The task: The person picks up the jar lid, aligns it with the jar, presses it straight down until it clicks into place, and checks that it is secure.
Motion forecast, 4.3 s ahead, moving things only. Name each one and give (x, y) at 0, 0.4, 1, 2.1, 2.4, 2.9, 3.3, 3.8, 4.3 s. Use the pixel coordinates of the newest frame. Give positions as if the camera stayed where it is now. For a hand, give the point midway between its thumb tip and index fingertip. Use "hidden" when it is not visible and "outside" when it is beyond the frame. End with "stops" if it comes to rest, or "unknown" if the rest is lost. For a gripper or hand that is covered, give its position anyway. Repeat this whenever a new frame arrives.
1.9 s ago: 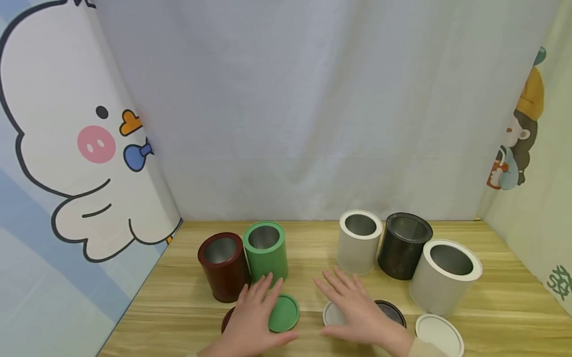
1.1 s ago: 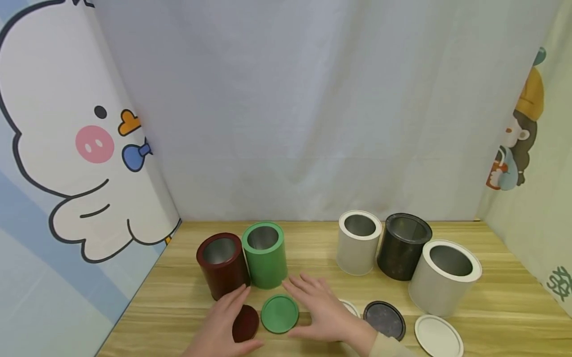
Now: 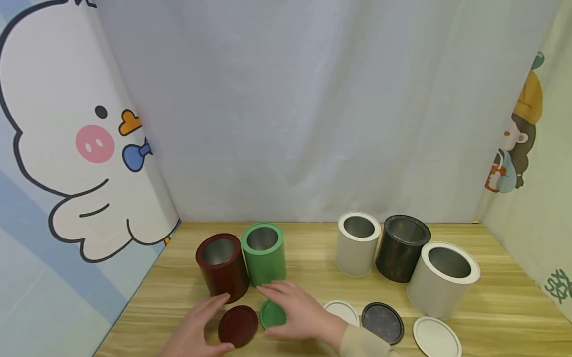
dark red round lid: (238, 326) (238, 326) (238, 326) (239, 326) (239, 325) (239, 325) (236, 325) (236, 316) (236, 306)
left hand: (233, 309) (231, 313) (232, 318) (233, 318) (232, 318) (232, 318) (229, 317) (228, 308) (227, 299)
right hand: (259, 301) (255, 303) (251, 308) (246, 314) (246, 314) (245, 313) (244, 313) (246, 306) (246, 297)

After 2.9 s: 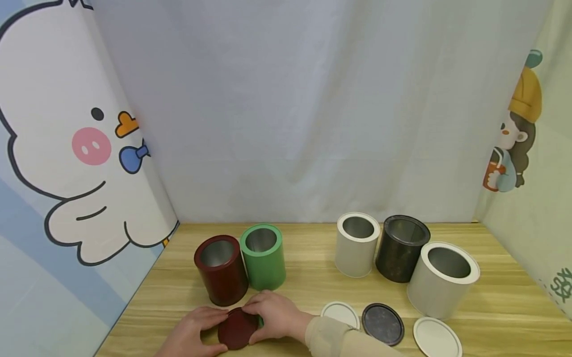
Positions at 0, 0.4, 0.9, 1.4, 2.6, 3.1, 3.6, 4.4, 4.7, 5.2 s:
dark red round lid: (237, 328) (236, 328) (236, 321) (236, 311) (227, 283) (223, 270) (221, 259) (218, 252) stops
left hand: (231, 320) (228, 319) (227, 311) (226, 302) (216, 278) (214, 267) (212, 256) (208, 248) stops
right hand: (245, 316) (243, 315) (245, 308) (245, 300) (239, 272) (236, 260) (236, 250) (231, 242) stops

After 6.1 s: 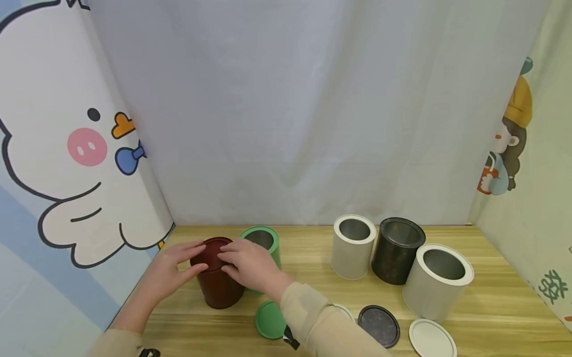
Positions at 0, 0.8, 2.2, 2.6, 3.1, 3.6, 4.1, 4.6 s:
right hand: (221, 257) (223, 259) (223, 258) (223, 259) (223, 260) (225, 259) (229, 266) (250, 268)

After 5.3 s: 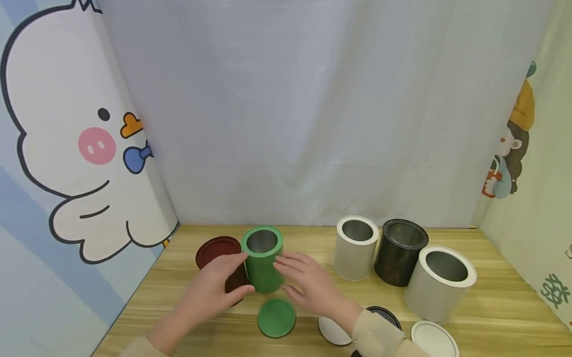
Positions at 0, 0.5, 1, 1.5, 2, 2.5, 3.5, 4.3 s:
green round lid: (276, 318) (276, 318) (276, 318) (276, 318) (276, 318) (276, 318) (277, 318) (277, 304)
left hand: (250, 265) (269, 287) (269, 298) (271, 305) (271, 307) (271, 311) (271, 310) (268, 296)
right hand: (275, 270) (285, 276) (287, 289) (286, 301) (283, 305) (283, 306) (281, 307) (283, 294)

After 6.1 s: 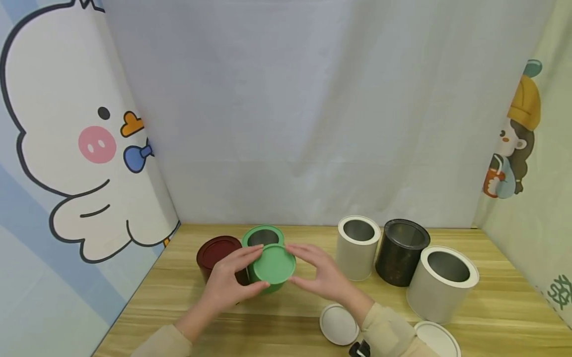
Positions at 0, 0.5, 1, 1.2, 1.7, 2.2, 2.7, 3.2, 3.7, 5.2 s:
green round lid: (273, 264) (272, 252) (270, 245) (268, 243) (266, 238) (264, 234) (262, 237) stops
left hand: (264, 262) (261, 250) (259, 244) (259, 242) (257, 238) (256, 233) (254, 234) (256, 236) (252, 235) (253, 241)
right hand: (284, 259) (282, 247) (279, 240) (278, 237) (276, 235) (275, 230) (272, 231) (272, 233) (272, 233) (267, 238)

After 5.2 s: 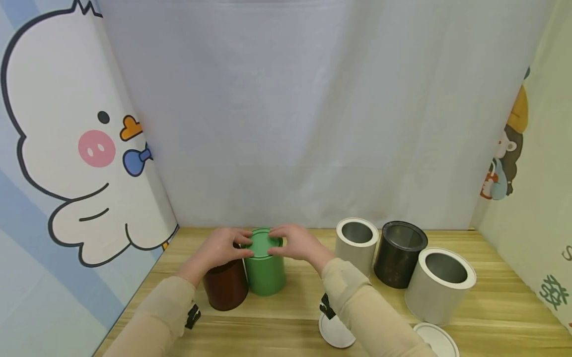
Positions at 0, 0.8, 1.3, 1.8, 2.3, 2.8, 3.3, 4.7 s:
left hand: (252, 244) (253, 246) (253, 246) (253, 246) (252, 245) (253, 246) (253, 245) (274, 245)
right hand: (266, 240) (266, 243) (267, 244) (270, 246) (268, 243) (267, 242) (267, 240) (296, 252)

